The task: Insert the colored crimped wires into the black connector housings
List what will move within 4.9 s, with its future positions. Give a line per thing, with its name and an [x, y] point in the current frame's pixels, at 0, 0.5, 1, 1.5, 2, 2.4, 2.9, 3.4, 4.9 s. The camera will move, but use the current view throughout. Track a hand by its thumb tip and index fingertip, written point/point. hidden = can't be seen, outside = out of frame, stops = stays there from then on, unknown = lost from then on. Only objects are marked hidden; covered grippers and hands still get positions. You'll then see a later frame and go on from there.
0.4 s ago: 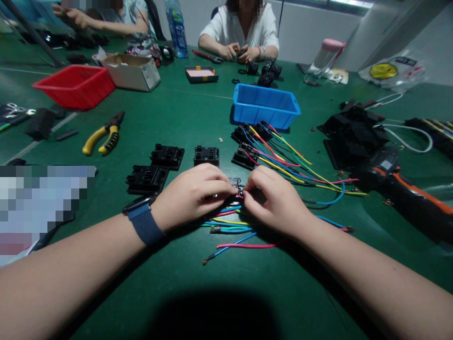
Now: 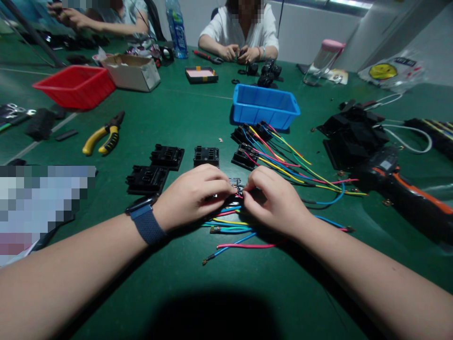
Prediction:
red crimped wire: [240, 196] [239, 196] [240, 196] [247, 191] [248, 194] [254, 194] [254, 193] [256, 192] [257, 202]
left hand: [228, 197]/[237, 193] [228, 194]/[236, 188] [229, 199]/[226, 182] [229, 199]/[226, 182] [230, 200]/[226, 183] [231, 200]/[227, 182] stops
right hand: [247, 194]/[249, 196] [246, 194]/[242, 187] [247, 196]/[243, 191] [246, 196]/[244, 192] [245, 198]/[253, 204] [251, 198]/[261, 189] [254, 199]/[266, 189] [251, 198]/[265, 193] [283, 189]/[279, 195]

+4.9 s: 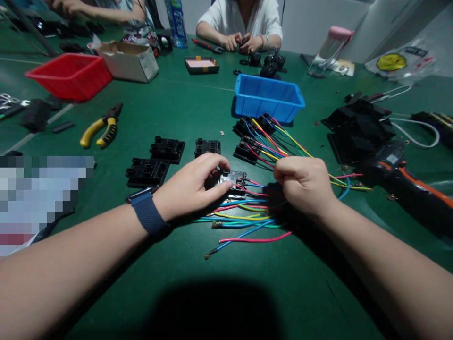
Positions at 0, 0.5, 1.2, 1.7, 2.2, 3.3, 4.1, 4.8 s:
bunch of colored crimped wires: [244, 222] [244, 222] [238, 223] [237, 215] [236, 214] [231, 214] [233, 213] [241, 216]
left hand: [233, 185]/[231, 172] [220, 186]/[230, 173] [219, 185]/[230, 173] [221, 184]/[230, 173] [222, 182]/[230, 173] [222, 183]/[230, 173] [220, 183]/[230, 173] [229, 184]/[233, 171]
right hand: [286, 183]/[283, 188] [277, 181]/[269, 183] [251, 232]/[250, 221] [256, 220]/[255, 221] [259, 216]/[257, 219] [254, 214]/[236, 210] [250, 219]/[249, 223] [276, 173]/[253, 163]

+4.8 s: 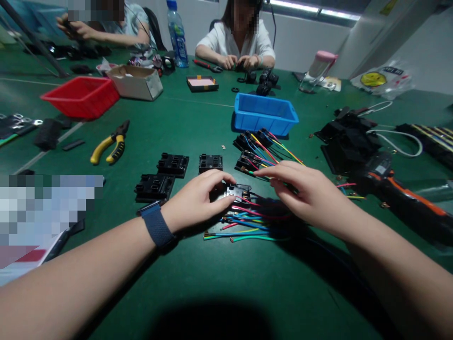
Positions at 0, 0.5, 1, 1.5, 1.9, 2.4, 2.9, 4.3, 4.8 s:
black connector housing: [237, 194] [239, 199] [240, 201] stops
green crimped wire: [260, 178] [255, 194] stops
left hand: [233, 198]/[236, 186] [235, 206]/[235, 190] [237, 209]/[236, 195] stops
right hand: [277, 188]/[255, 178] [262, 201]/[252, 197] [261, 200]/[252, 197] [259, 203]/[250, 199] [262, 201]/[263, 200] stops

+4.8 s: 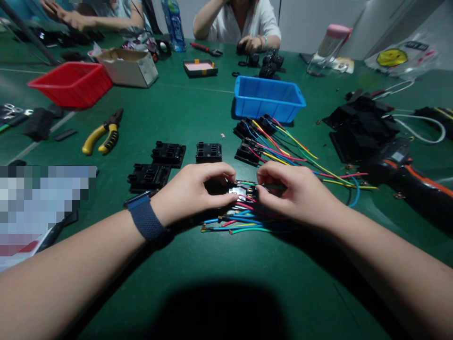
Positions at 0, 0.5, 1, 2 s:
black connector housing: [242, 191] [242, 191] [235, 192] [234, 177]
left hand: [237, 198]/[236, 185] [237, 196]/[236, 184] [237, 203]/[240, 180] [236, 189]/[241, 169]
right hand: [260, 191]/[260, 189] [260, 192]/[260, 190] [259, 192]/[256, 190] [250, 202]/[240, 165]

